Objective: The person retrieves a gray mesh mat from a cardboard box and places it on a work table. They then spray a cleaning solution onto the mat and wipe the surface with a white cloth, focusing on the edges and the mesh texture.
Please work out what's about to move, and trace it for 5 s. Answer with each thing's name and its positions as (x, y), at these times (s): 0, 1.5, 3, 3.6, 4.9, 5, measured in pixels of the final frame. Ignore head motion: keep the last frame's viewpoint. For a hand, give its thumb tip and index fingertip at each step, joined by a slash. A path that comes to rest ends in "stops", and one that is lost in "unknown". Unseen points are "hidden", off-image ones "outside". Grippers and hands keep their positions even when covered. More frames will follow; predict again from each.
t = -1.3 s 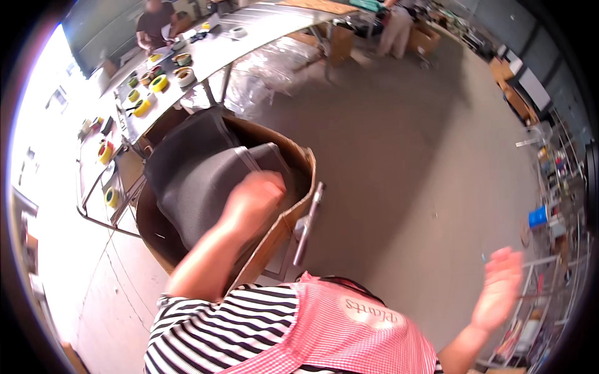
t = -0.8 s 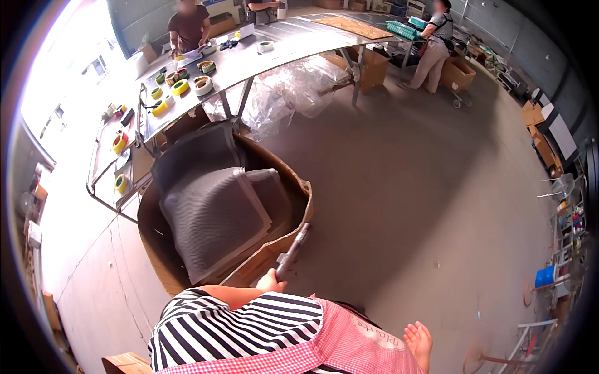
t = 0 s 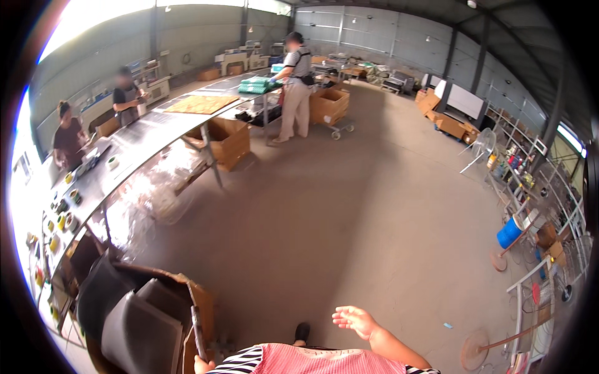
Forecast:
cart with large cardboard box of mats: (150, 320) (285, 194) (302, 232) (298, 244) (292, 246) (292, 246)
left hand: (211, 358)/(201, 355) (350, 179)/(344, 177) (371, 216)/(367, 221) (381, 216)/(399, 229) (306, 209)/(316, 221) (307, 212)/(314, 220)
right hand: (343, 312)/(337, 310) (401, 180)/(398, 183) (335, 155)/(334, 158) (310, 144)/(310, 146) (254, 169)/(251, 173) (236, 189)/(234, 194)

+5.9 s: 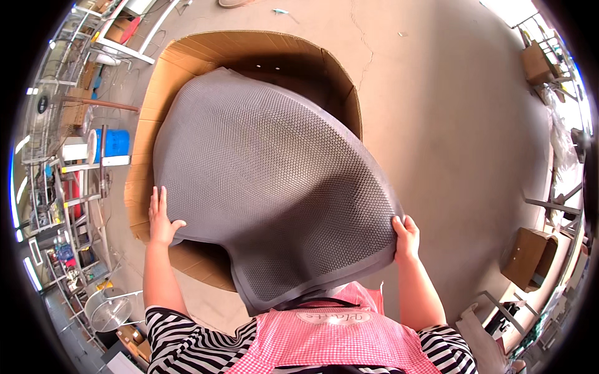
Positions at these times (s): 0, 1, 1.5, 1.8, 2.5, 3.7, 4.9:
gray mesh mat: (276, 187) (266, 215) (247, 218) (232, 229) (237, 234) (419, 317) hidden
left hand: (181, 224)/(162, 186) (154, 209)/(144, 212) (120, 218)/(122, 216) (116, 252)/(118, 251) (133, 259)/(139, 254) (83, 209)/(87, 169) unknown
right hand: (394, 218)/(391, 218) (361, 253)/(363, 261) (354, 305)/(359, 303) (353, 322)/(360, 324) (337, 305)/(339, 295) (472, 310)/(473, 299) unknown

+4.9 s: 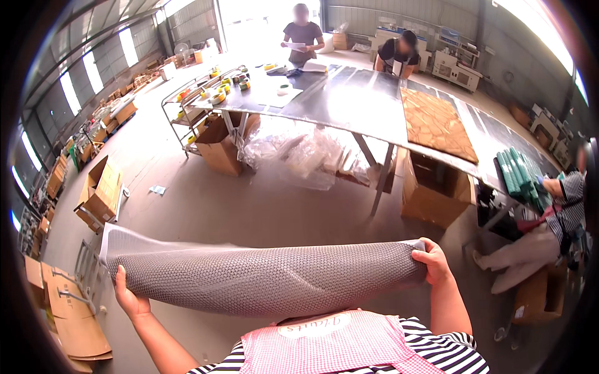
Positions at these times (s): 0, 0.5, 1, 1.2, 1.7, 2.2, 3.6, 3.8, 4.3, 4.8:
gray mesh mat: (267, 278) (271, 121) (293, 62) (304, 83) (315, 98) (316, 99) (312, 101) (306, 102) (299, 113) (303, 99)
left hand: (118, 269)/(121, 259) (145, 136)/(153, 136) (194, 62)/(199, 62) (230, 99)/(231, 102) (254, 125)/(256, 131) (260, 127)/(262, 134) (264, 125)/(260, 133) (262, 124)/(257, 133) (241, 133)/(249, 133) (254, 78)/(254, 80)
right hand: (413, 253)/(413, 246) (366, 100)/(366, 98) (367, 49)/(365, 48) (361, 80)/(362, 80) (367, 100)/(370, 99) (329, 98)/(330, 95) (380, 112)/(384, 114) (375, 106)/(377, 104) (385, 94)/(381, 94) (369, 60)/(371, 58)

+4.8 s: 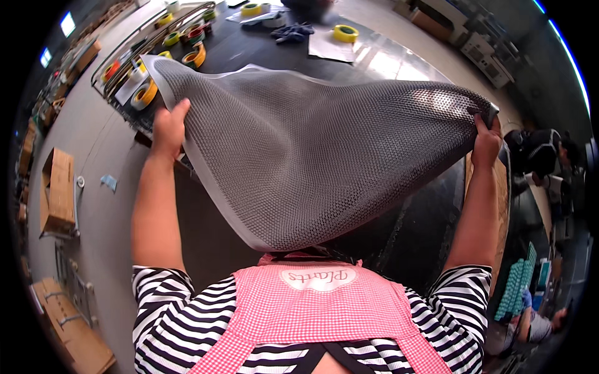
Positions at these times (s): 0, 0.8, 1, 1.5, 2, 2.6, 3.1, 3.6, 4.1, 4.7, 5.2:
gray mesh mat: (309, 150) (401, 193) (403, 192) (397, 188) (401, 187) (393, 203) (395, 212) (411, 196) stops
left hand: (185, 99)/(188, 94) (337, 116)/(332, 116) (325, 160)/(317, 156) (312, 164)/(310, 167) (320, 160)/(322, 162) (297, 192)/(292, 186) (290, 195)/(288, 172) (393, 271)/(406, 251) (400, 288)/(419, 265) (416, 316)/(425, 302) (409, 322)/(412, 312)
right hand: (479, 118)/(483, 112) (404, 283)/(406, 281) (399, 285)/(397, 283) (406, 288)/(403, 283) (399, 281)/(393, 283) (386, 293)/(382, 295) (392, 303)/(389, 305) (380, 324)/(378, 321) (382, 339)/(381, 336) (345, 353)/(353, 349) outside

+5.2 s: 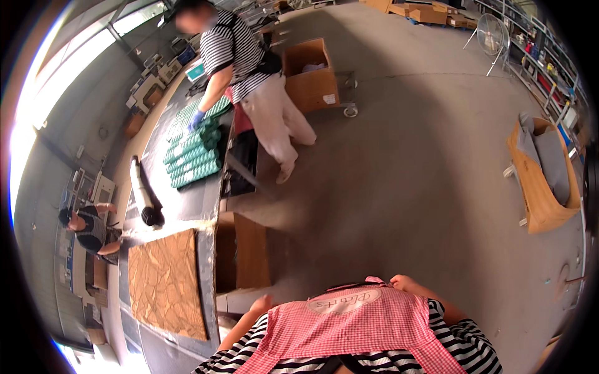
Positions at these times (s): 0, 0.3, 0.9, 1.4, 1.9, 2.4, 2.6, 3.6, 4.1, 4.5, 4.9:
left hand: (280, 301)/(274, 297) (291, 267)/(286, 269) (354, 116)/(355, 115) (398, 145)/(393, 145) (393, 118)/(388, 121) (393, 71)/(391, 71) (369, 89)/(365, 93) (336, 45)/(334, 49) (314, 45)/(312, 48) (298, 24)/(296, 26) (294, 26)/(292, 29)
right hand: (389, 287)/(392, 281) (416, 218)/(418, 215) (468, 243)/(466, 247) (489, 203)/(492, 205) (479, 141)/(480, 144) (457, 90)/(460, 93) (435, 57)/(437, 58) (389, 41)/(390, 42) (339, 21)/(339, 22) (359, 33)/(362, 34) (317, 17)/(318, 17)

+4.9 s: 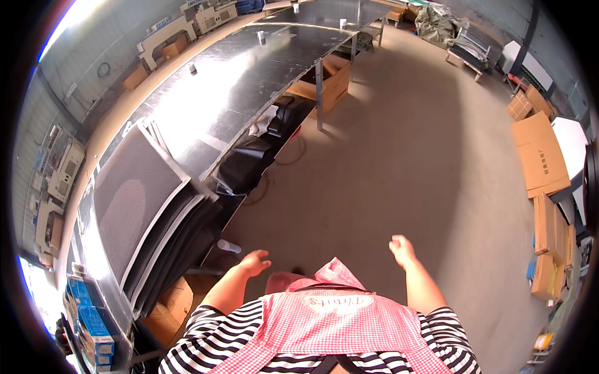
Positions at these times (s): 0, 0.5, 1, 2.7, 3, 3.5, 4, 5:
white cloth: (263, 121) (267, 120) (270, 120) (367, 331) (387, 286) (364, 301) (350, 327) outside
white and blue spray can: (229, 247) (229, 247) (229, 247) (229, 247) (229, 247) (232, 256) (272, 313) outside
left hand: (272, 262)/(268, 253) (286, 169)/(283, 164) (273, 136)/(267, 134) (400, 316)/(397, 317) (415, 285)/(416, 287) (396, 290)/(395, 292) (388, 312)/(391, 314) outside
right hand: (392, 246)/(395, 241) (351, 221)/(354, 218) (333, 172)/(335, 177) (271, 224)/(265, 221) (237, 252)/(228, 243) (229, 258)/(224, 244) (264, 305)/(257, 300) outside

